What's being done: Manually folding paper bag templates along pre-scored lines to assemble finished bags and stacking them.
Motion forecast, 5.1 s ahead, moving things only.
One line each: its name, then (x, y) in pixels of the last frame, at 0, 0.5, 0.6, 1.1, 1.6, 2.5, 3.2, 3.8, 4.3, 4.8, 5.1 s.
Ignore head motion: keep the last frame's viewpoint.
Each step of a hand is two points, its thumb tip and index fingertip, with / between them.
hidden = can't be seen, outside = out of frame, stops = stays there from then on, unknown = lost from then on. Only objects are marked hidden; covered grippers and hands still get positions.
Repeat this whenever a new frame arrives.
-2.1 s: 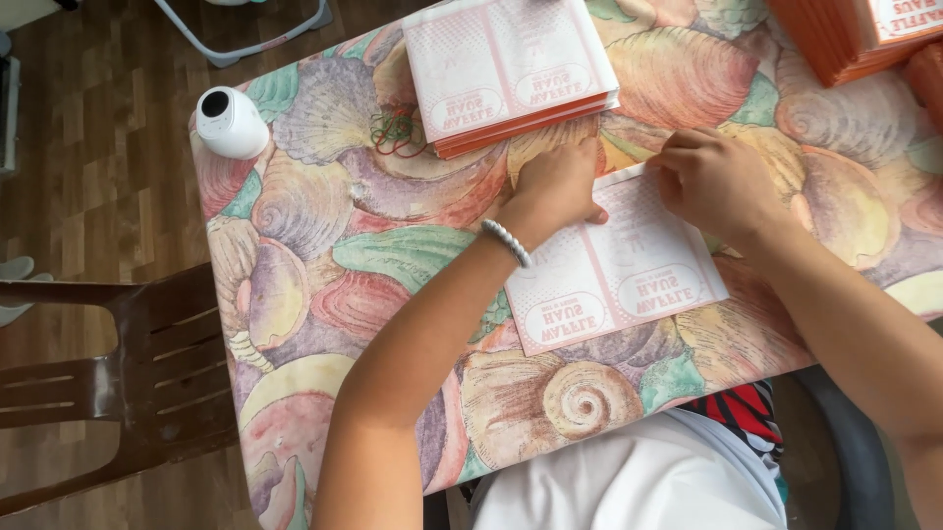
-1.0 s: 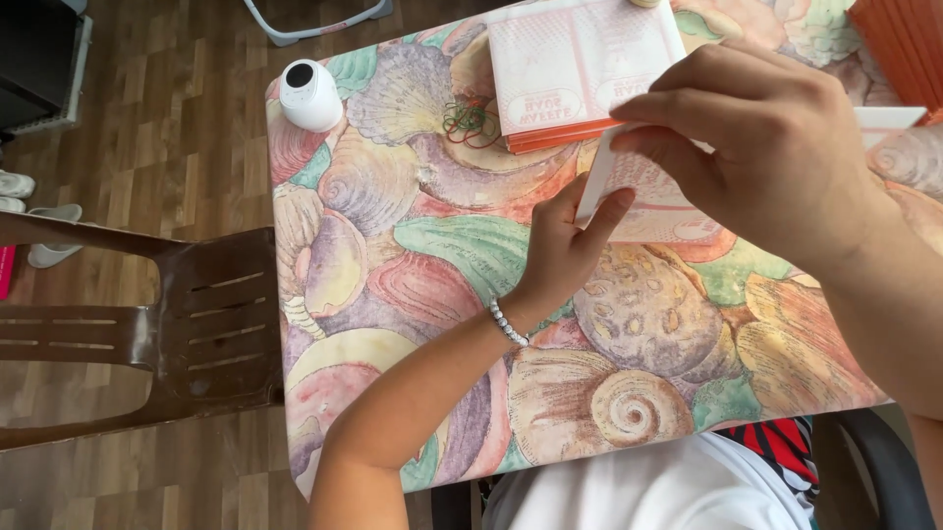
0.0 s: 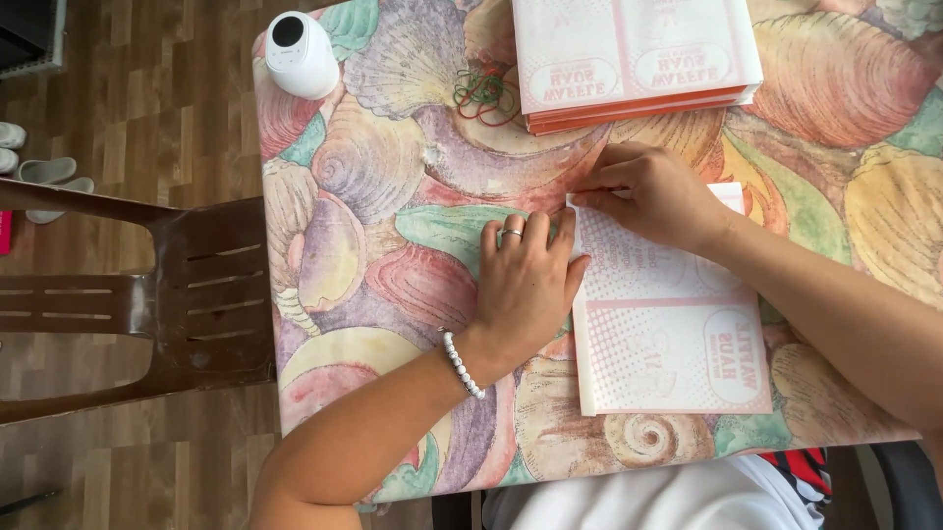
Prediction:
left hand: (586, 260)/(570, 213) (589, 260)/(566, 211) (589, 261)/(566, 213) (589, 262)/(568, 215) (589, 263)/(566, 211) (585, 260)/(603, 210) (593, 260)/(610, 206) (599, 245)/(631, 203) (589, 244)/(624, 207) (595, 244)/(609, 219) (600, 207)/(598, 199)
right hand: (573, 198)/(575, 189) (577, 207)/(577, 199) (578, 207)/(579, 204) (621, 220)/(627, 223) (625, 224)/(630, 229) (643, 227)/(625, 219) (727, 227)/(690, 218) (714, 226)/(661, 207) (755, 224)/(707, 201) (706, 224)/(682, 223) (740, 212)/(723, 220)

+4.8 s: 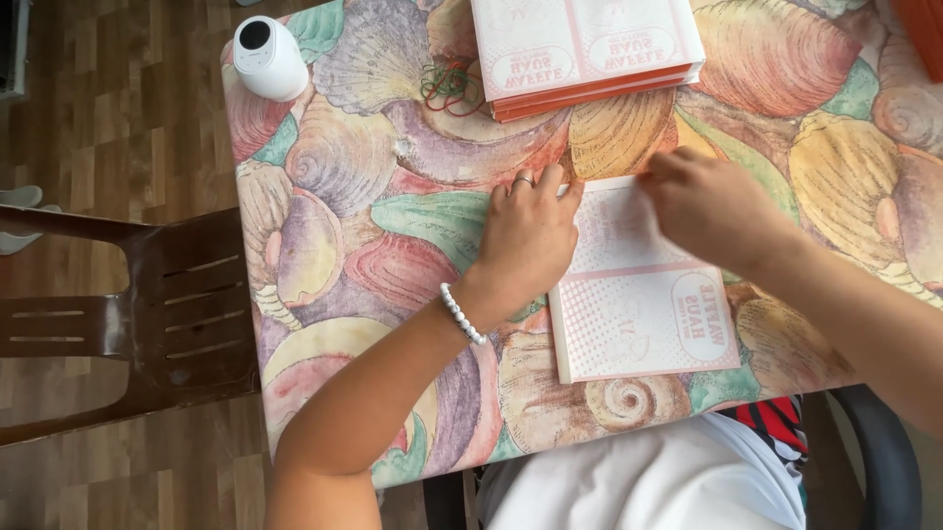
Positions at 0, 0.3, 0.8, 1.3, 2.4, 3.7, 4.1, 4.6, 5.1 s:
orange and white Waffle Haus paper bag template: (641, 272) (638, 273) (646, 267) (658, 255) (689, 154) (654, 209) (685, 182) (692, 187) (677, 189)
left hand: (562, 219)/(574, 195) (566, 187)/(563, 178) (581, 182)/(573, 179) (595, 173)/(596, 168) (593, 175)/(601, 156) (634, 156)/(640, 139) (631, 171)/(626, 149) (633, 173)/(636, 150) (634, 177)/(643, 157)
right hand: (663, 193)/(643, 195) (693, 180)/(679, 190) (692, 179)/(689, 146) (704, 168)/(707, 148) (737, 158)/(740, 119) (629, 205)/(635, 83) (679, 168)/(702, 106) (681, 175)/(712, 122) (699, 211)/(725, 175)

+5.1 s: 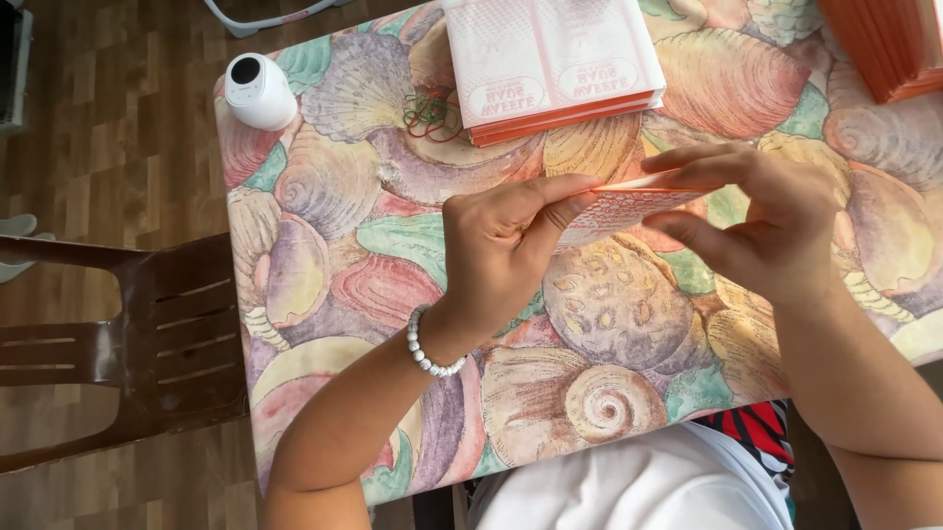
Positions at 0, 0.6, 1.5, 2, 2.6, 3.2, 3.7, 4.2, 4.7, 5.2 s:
orange and white Waffle Haus paper bag template: (626, 209) (597, 244) (634, 258) (584, 204) (640, 224) (649, 222) (643, 222) (643, 222) (644, 216) (637, 222)
left hand: (585, 199)/(592, 182) (581, 192)/(581, 184) (577, 192)/(579, 173) (536, 178)/(536, 165) (573, 217)/(575, 208) (584, 257)/(594, 202) (586, 258)/(598, 201) (584, 260)/(593, 203) (589, 259)/(597, 198) (589, 267)/(599, 198)
right hand: (650, 229)/(671, 196) (663, 266)/(668, 222) (689, 173)/(701, 157) (540, 241)/(559, 226) (620, 277)/(619, 269) (674, 276)/(655, 266) (666, 242)/(651, 228) (682, 181)/(685, 200) (690, 282)/(661, 262) (644, 224)/(610, 197)

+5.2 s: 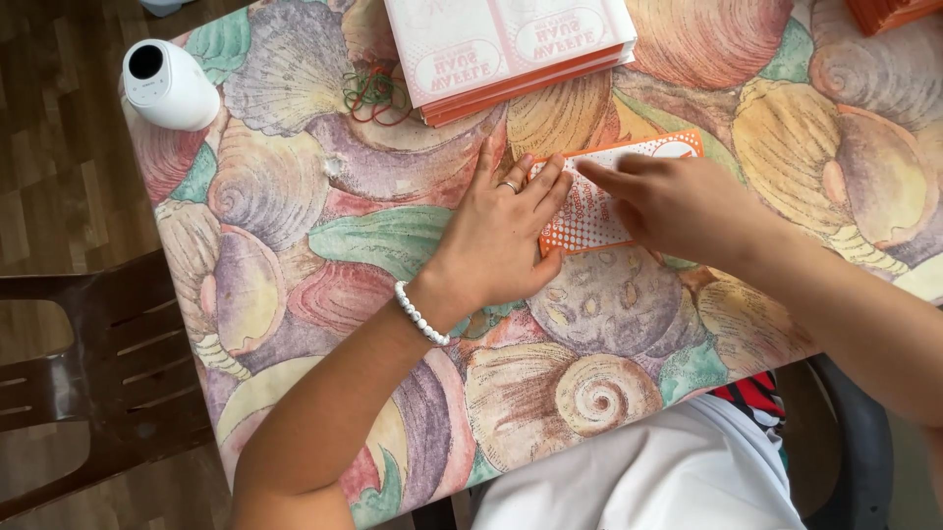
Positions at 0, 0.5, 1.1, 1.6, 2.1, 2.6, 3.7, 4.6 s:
orange and white Waffle Haus paper bag template: (616, 196) (625, 194) (617, 192) (675, 165) hidden hidden hidden hidden
left hand: (568, 251)/(572, 172) (565, 252)/(571, 176) (561, 254)/(560, 169) (571, 253)/(552, 133) (495, 152)/(481, 103) (446, 90)/(460, 79) (441, 77)/(449, 81) (445, 75)/(442, 73)
right hand: (623, 197)/(584, 170) (702, 165)/(705, 166) (648, 213)/(625, 196) (726, 111)/(708, 109) unknown

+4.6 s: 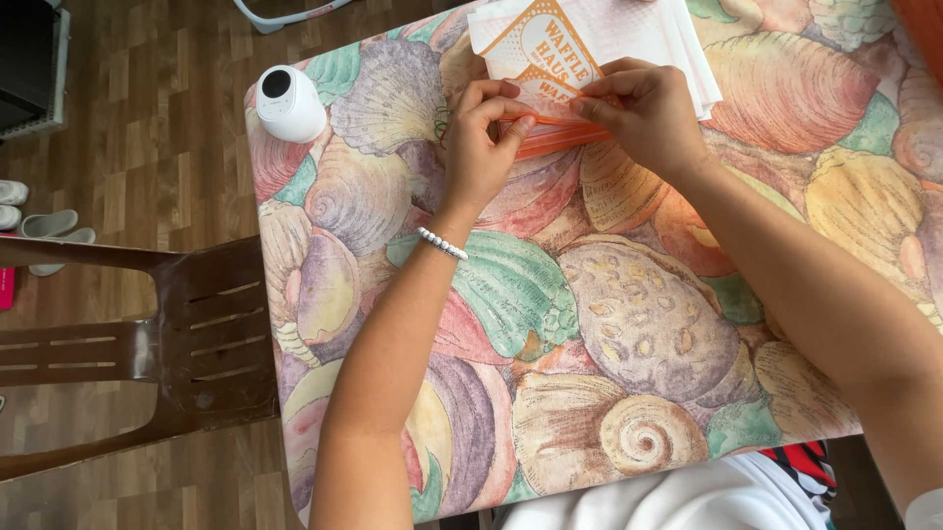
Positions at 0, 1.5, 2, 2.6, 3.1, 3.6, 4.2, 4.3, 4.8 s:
orange and white Waffle Haus paper bag template: (582, 52) (574, 60) (576, 49) (575, 53) (576, 87) (575, 95) (664, 94) (662, 94) (648, 104)
left hand: (533, 117)/(531, 115) (547, 137)/(563, 118) (570, 112)/(570, 99) (587, 89)/(595, 50) (500, 29)/(495, 68) (510, 60)/(510, 40) (555, 110)/(550, 111) (560, 113)/(558, 105) (560, 126)/(561, 117)
right hand: (572, 104)/(579, 100) (585, 108)/(560, 86) (600, 101)/(590, 62) (624, 97)/(593, 59) (617, 105)/(621, 37) outside (732, 98)/(771, 46) (734, 108)/(774, 51) (725, 124)/(762, 81)

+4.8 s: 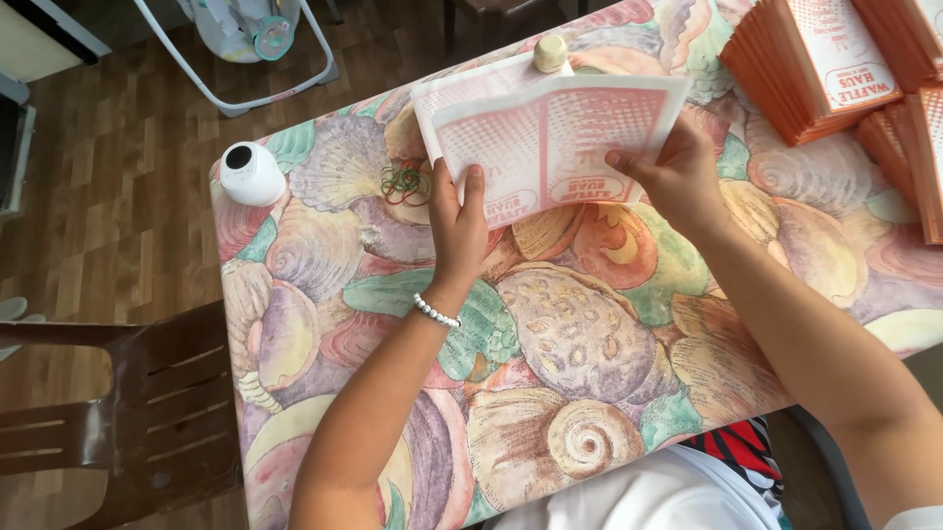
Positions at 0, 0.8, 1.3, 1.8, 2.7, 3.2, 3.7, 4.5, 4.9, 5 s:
orange and white Waffle Haus paper bag template: (548, 147) (553, 149) (556, 152) (560, 154) (567, 154) (549, 161) (593, 286) stops
left hand: (474, 167)/(476, 160) (473, 170)/(475, 166) (466, 171)/(469, 170) (477, 173)/(482, 170) (475, 181)/(487, 188) (472, 185)/(483, 195) (478, 250)/(475, 229) (486, 246)/(492, 255) (502, 248)/(502, 255) (502, 248)/(502, 256)
right hand: (606, 158)/(625, 124) (607, 161)/(625, 132) (607, 165)/(624, 137) (614, 160)/(627, 135) (614, 168)/(618, 149) (518, 113)/(537, 107) (542, 222)/(540, 225) (562, 231)/(545, 236) (566, 249)/(536, 241) (561, 249)/(537, 242)

